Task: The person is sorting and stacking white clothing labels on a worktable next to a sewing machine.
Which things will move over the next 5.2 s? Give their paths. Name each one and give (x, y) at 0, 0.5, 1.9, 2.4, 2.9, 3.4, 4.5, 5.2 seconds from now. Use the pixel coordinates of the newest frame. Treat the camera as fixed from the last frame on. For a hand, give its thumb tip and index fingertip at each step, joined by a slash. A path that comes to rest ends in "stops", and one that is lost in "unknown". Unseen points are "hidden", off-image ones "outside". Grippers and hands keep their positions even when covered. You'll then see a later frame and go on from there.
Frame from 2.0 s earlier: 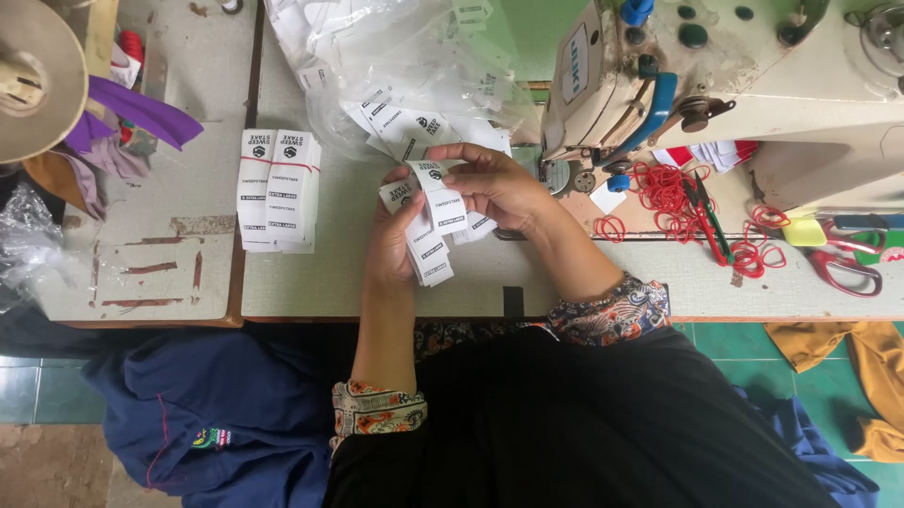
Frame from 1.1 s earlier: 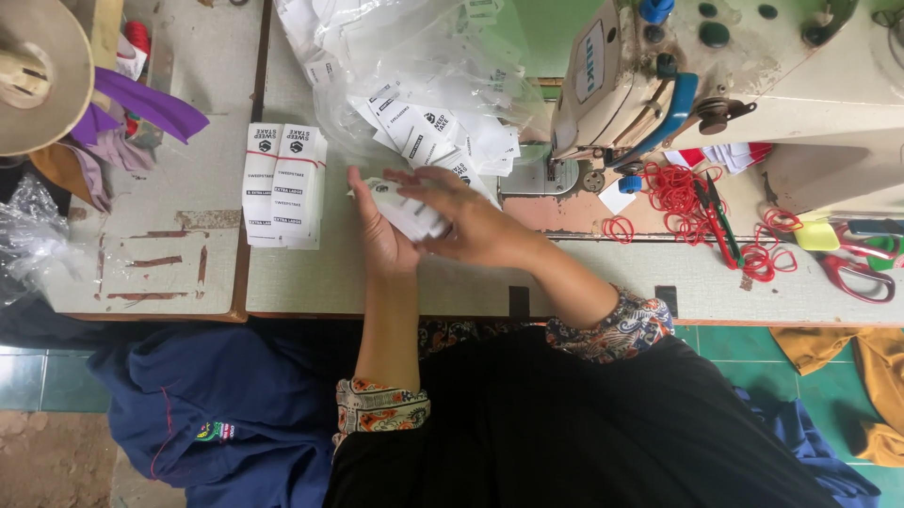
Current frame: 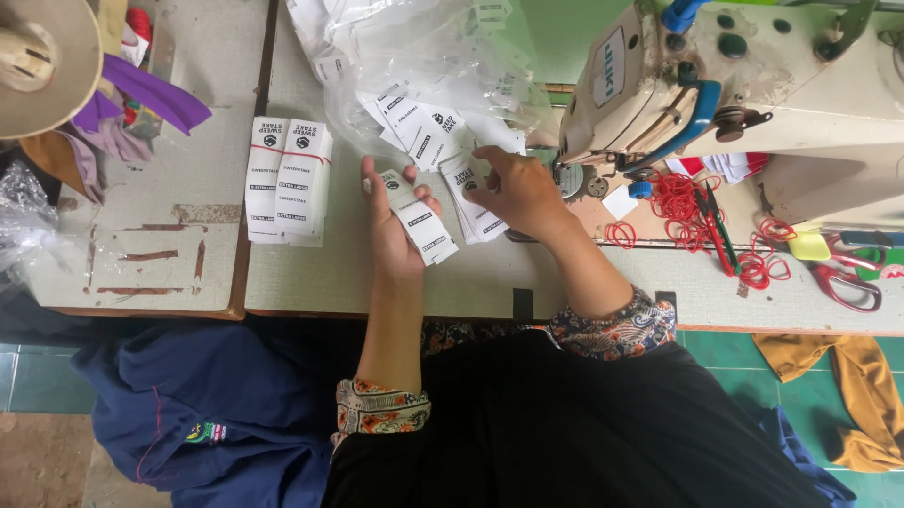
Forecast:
stack of white clothing labels: (417, 219) (419, 221) (424, 226) (423, 229) (424, 229) (433, 230) (413, 219) (414, 221)
white printed clothing label: (472, 195) (473, 194) (422, 216) hidden hidden hidden hidden hidden
white printed clothing label: hidden hidden (466, 195) (466, 195) (471, 190) (428, 207) hidden hidden
left hand: (368, 178)/(374, 156) (386, 176)/(388, 160) (371, 176)/(391, 160) (386, 175)/(401, 169) (384, 174)/(403, 167) (389, 171)/(404, 160) (360, 177)/(381, 167) (356, 178)/(382, 169)
right hand: (478, 193)/(480, 157) (480, 192)/(474, 162) (471, 216)/(483, 174) (474, 205)/(481, 174) (475, 189)/(469, 174) (433, 216)/(430, 190) (485, 182)/(487, 167) (485, 203)/(479, 172)

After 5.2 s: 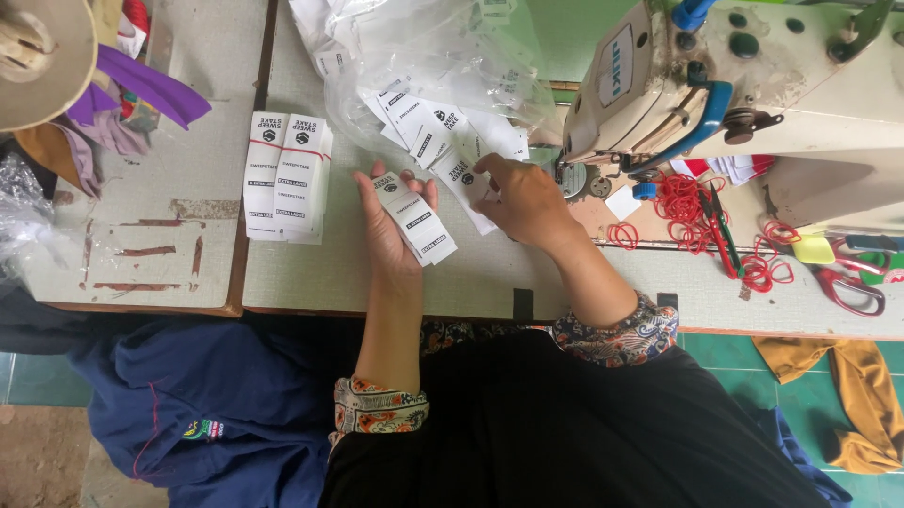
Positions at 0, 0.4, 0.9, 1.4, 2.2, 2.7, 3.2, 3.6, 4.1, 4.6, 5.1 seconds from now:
stack of white clothing labels: (415, 220) (426, 220) (422, 218) (422, 222) (422, 223) (422, 223) (423, 222) (423, 223) (427, 228) stops
white printed clothing label: (470, 192) (444, 177) (418, 209) hidden hidden hidden hidden hidden hidden hidden hidden
white printed clothing label: hidden hidden hidden (475, 184) (475, 184) (475, 184) (475, 184) (475, 184) (474, 192) (471, 194) (471, 208)
left hand: (357, 177)/(383, 167) (379, 165)/(404, 157) (374, 172)/(388, 160) (370, 173)/(387, 163) (372, 172)/(389, 165) (373, 173)/(390, 164) (374, 173)/(391, 164) (378, 172)/(391, 163) (403, 172)/(405, 165) (404, 172)/(406, 165) (422, 175)/(417, 165)
right hand: (487, 204)/(481, 172) (458, 188)/(461, 152) (466, 175)/(469, 169) (478, 204)/(485, 176) (490, 181)/(491, 170) (467, 189)/(487, 167) (463, 185)/(481, 166) (464, 180)/(479, 168) (477, 182)/(486, 169) (479, 170)/(476, 168) (474, 193)/(468, 189)

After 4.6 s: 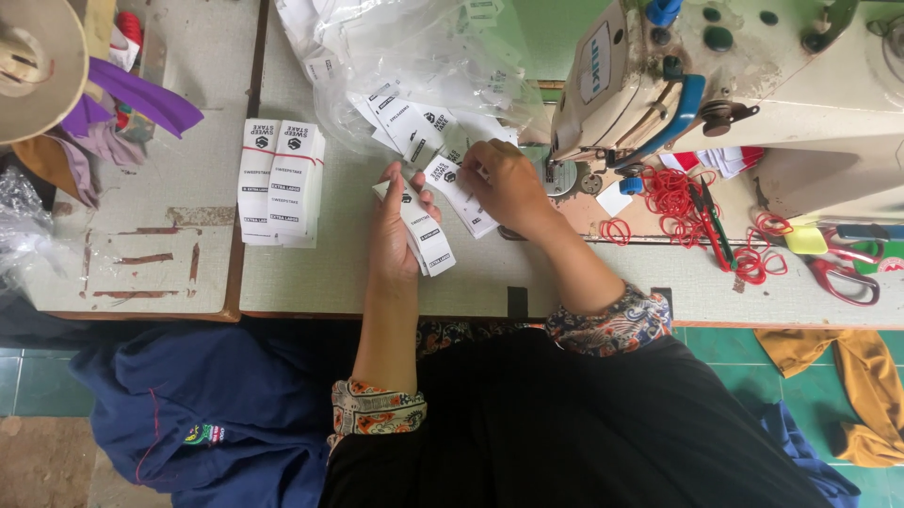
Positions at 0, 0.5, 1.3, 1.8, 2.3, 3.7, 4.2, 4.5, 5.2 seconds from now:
stack of white clothing labels: (421, 229) (421, 235) (429, 238) (425, 231) (411, 219) (403, 239) stops
white printed clothing label: (460, 193) (460, 208) (469, 215) (440, 194) (415, 214) hidden hidden hidden hidden
white printed clothing label: hidden hidden hidden hidden (480, 173) (471, 195) (412, 204) (400, 235) hidden
left hand: (395, 174)/(398, 167) (413, 176)/(408, 167) (441, 193)/(428, 173) (382, 171)/(404, 154) (352, 177)/(367, 164) (350, 203)/(368, 187) (349, 193)/(373, 173) (357, 198)/(363, 183) (361, 199)/(364, 183)
right hand: (469, 170)/(466, 168) (463, 192)/(457, 189) (465, 201)/(435, 188) (438, 184)/(437, 161) (423, 248)/(401, 182) (489, 200)/(497, 181) (437, 215)/(440, 194) (436, 214)/(442, 200) (463, 203)/(473, 201)

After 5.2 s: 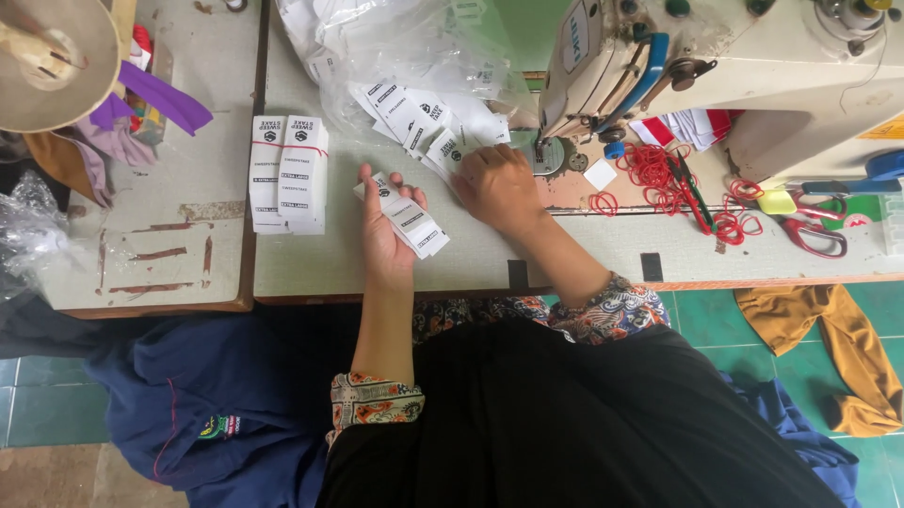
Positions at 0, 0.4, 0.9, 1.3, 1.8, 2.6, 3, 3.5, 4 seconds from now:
white printed clothing label: hidden hidden (463, 171) (463, 171) (463, 171) (463, 171) (460, 170) (398, 204) hidden
right hand: (461, 177)/(471, 174) (473, 167)/(475, 173) (484, 159)/(473, 138) (460, 175)/(467, 171) (459, 171)/(467, 169) (463, 168)/(468, 168) (469, 164)/(472, 168) (393, 205)/(404, 207) (382, 238)/(379, 232)

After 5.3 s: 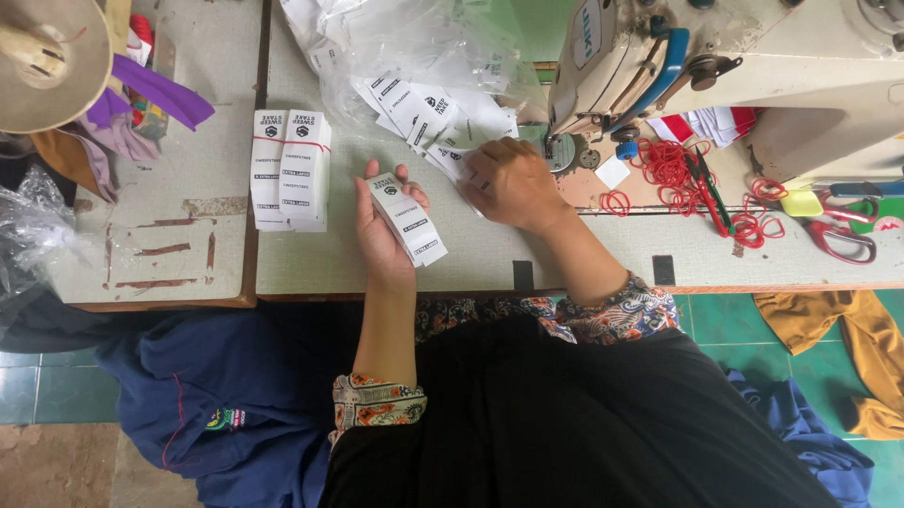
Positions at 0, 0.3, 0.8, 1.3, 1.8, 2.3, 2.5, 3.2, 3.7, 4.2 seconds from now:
white printed clothing label: (463, 172) (464, 170) (465, 168) (395, 201) hidden hidden hidden hidden hidden hidden
white printed clothing label: hidden hidden hidden (467, 170) (467, 170) (467, 170) (467, 170) (466, 168) (465, 167) (399, 199)
right hand: (468, 177)/(468, 168) (466, 179)/(471, 168) (480, 155)/(480, 157) (396, 209)/(414, 212) (406, 234)/(404, 231) (474, 176)/(477, 167) (473, 178)/(476, 171) (473, 175)/(477, 173) (481, 165)/(482, 166) (402, 201)/(412, 209)

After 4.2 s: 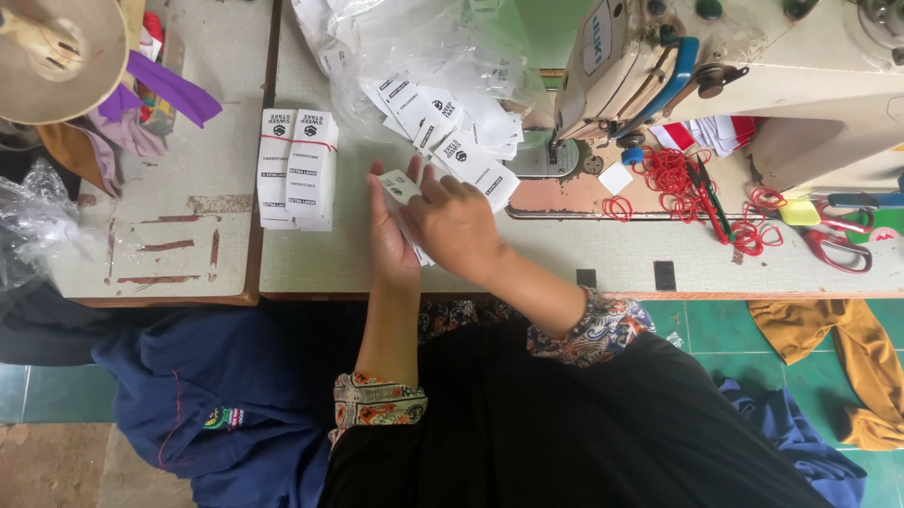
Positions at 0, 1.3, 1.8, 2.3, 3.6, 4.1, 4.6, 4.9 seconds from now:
stack of white clothing labels: (408, 216) (415, 222) (415, 223) (419, 223) (420, 223) stops
white printed clothing label: hidden hidden hidden hidden (478, 172) (478, 172) (478, 172) (470, 145)
left hand: (364, 178)/(377, 161) (363, 180)/(384, 167) (363, 180)/(384, 167) (374, 178)/(387, 166) (373, 180)/(378, 165) (381, 180)/(391, 172) stops
right hand: (411, 202)/(420, 210) (468, 178)/(481, 173) (473, 172)/(483, 173) (448, 167)/(445, 166) (412, 212)/(413, 199) (484, 186)/(480, 178) (473, 186)/(482, 183) (484, 156)/(481, 154)

